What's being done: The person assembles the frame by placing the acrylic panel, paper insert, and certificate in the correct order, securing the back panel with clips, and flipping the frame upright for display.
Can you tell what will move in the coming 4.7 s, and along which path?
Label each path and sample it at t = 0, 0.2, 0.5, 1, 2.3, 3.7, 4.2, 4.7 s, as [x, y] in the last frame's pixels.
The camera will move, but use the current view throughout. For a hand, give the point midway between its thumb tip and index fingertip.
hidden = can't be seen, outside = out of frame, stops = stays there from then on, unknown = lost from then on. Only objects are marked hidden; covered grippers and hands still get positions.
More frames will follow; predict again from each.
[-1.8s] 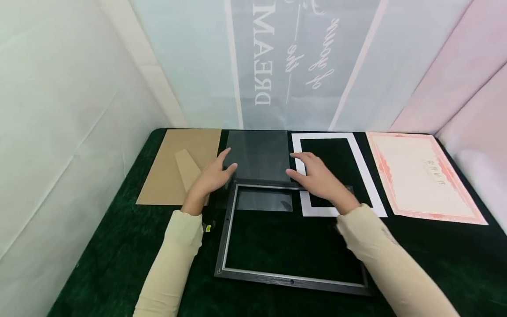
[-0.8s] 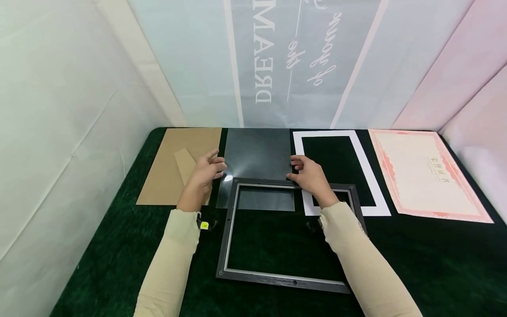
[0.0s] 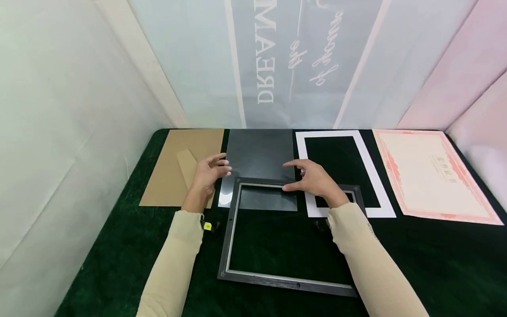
clear acrylic panel: [259, 167] [259, 167] [254, 167] [211, 167] [239, 153] [282, 159] [287, 165] [295, 170]
left hand: [230, 161] [230, 158] [224, 151] [181, 140] [197, 145] [240, 159] [224, 152] [227, 158]
right hand: [287, 178] [289, 183] [293, 180] [295, 186] [293, 169] [348, 160] [359, 161] [368, 156]

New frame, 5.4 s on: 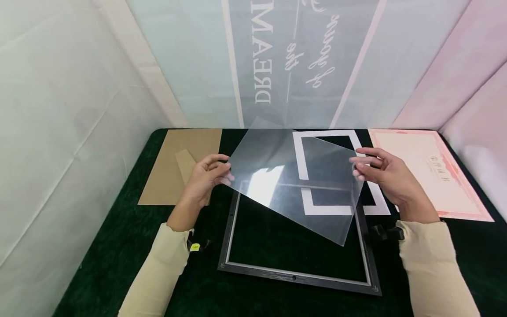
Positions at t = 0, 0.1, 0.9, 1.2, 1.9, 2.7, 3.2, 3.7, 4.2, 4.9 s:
clear acrylic panel: [293, 178] [293, 179] [297, 194] [297, 193] [295, 205] [298, 229] [299, 230] [298, 229] [297, 229] [297, 225]
left hand: [231, 162] [231, 163] [239, 168] [240, 171] [236, 188] [240, 209] [236, 207] [236, 208] [237, 209] [236, 204]
right hand: [363, 159] [362, 160] [360, 167] [360, 165] [354, 173] [360, 189] [360, 193] [358, 192] [355, 197] [358, 187]

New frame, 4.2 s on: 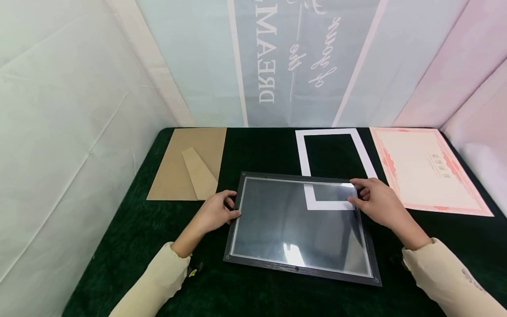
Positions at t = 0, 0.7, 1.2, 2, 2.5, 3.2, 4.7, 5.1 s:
dark gray picture frame: [301, 225] [300, 221] [297, 212] [298, 200] [298, 196] [292, 188] [280, 181] [282, 182]
clear acrylic panel: [300, 224] [299, 220] [297, 211] [298, 200] [298, 196] [292, 188] [280, 181] [282, 182]
left hand: [242, 205] [241, 200] [239, 206] [243, 182] [240, 178] [246, 184] [245, 171] [249, 177]
right hand: [356, 193] [359, 183] [353, 177] [351, 174] [352, 174] [349, 182] [378, 174] [381, 173]

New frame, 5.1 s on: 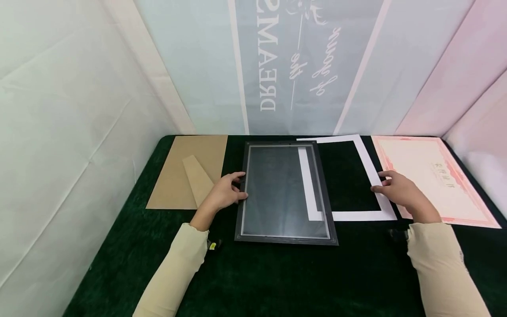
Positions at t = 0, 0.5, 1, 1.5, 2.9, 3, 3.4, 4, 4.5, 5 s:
dark gray picture frame: [283, 189] [282, 189] [281, 189] [279, 187] [293, 191] stops
clear acrylic panel: [283, 189] [282, 189] [281, 189] [279, 187] [293, 190] stops
white paper mat: [341, 176] [344, 174] [358, 173] [365, 165] [309, 179] [307, 180] [296, 185] [292, 186] [293, 189] [293, 190]
right hand: [384, 181] [385, 171] [401, 169] [414, 165] [351, 175] [348, 177] [337, 183] [331, 186] [331, 192] [332, 192]

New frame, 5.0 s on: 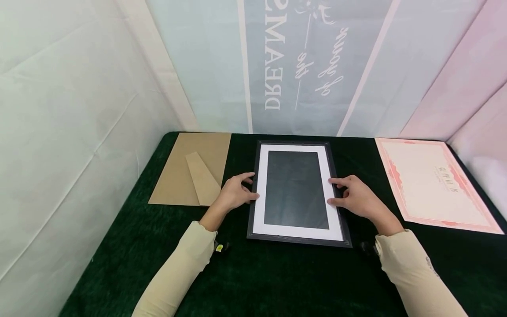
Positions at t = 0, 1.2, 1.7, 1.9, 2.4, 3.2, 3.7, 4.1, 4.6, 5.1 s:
pink-bordered certificate: [433, 182] [433, 182] [433, 182] [434, 180] [435, 176] [422, 171] [409, 167] [379, 174] [354, 171] [327, 171]
left hand: [260, 185] [264, 192] [264, 191] [264, 192] [264, 192] [264, 192] [264, 192] [264, 192] [262, 188] [258, 172]

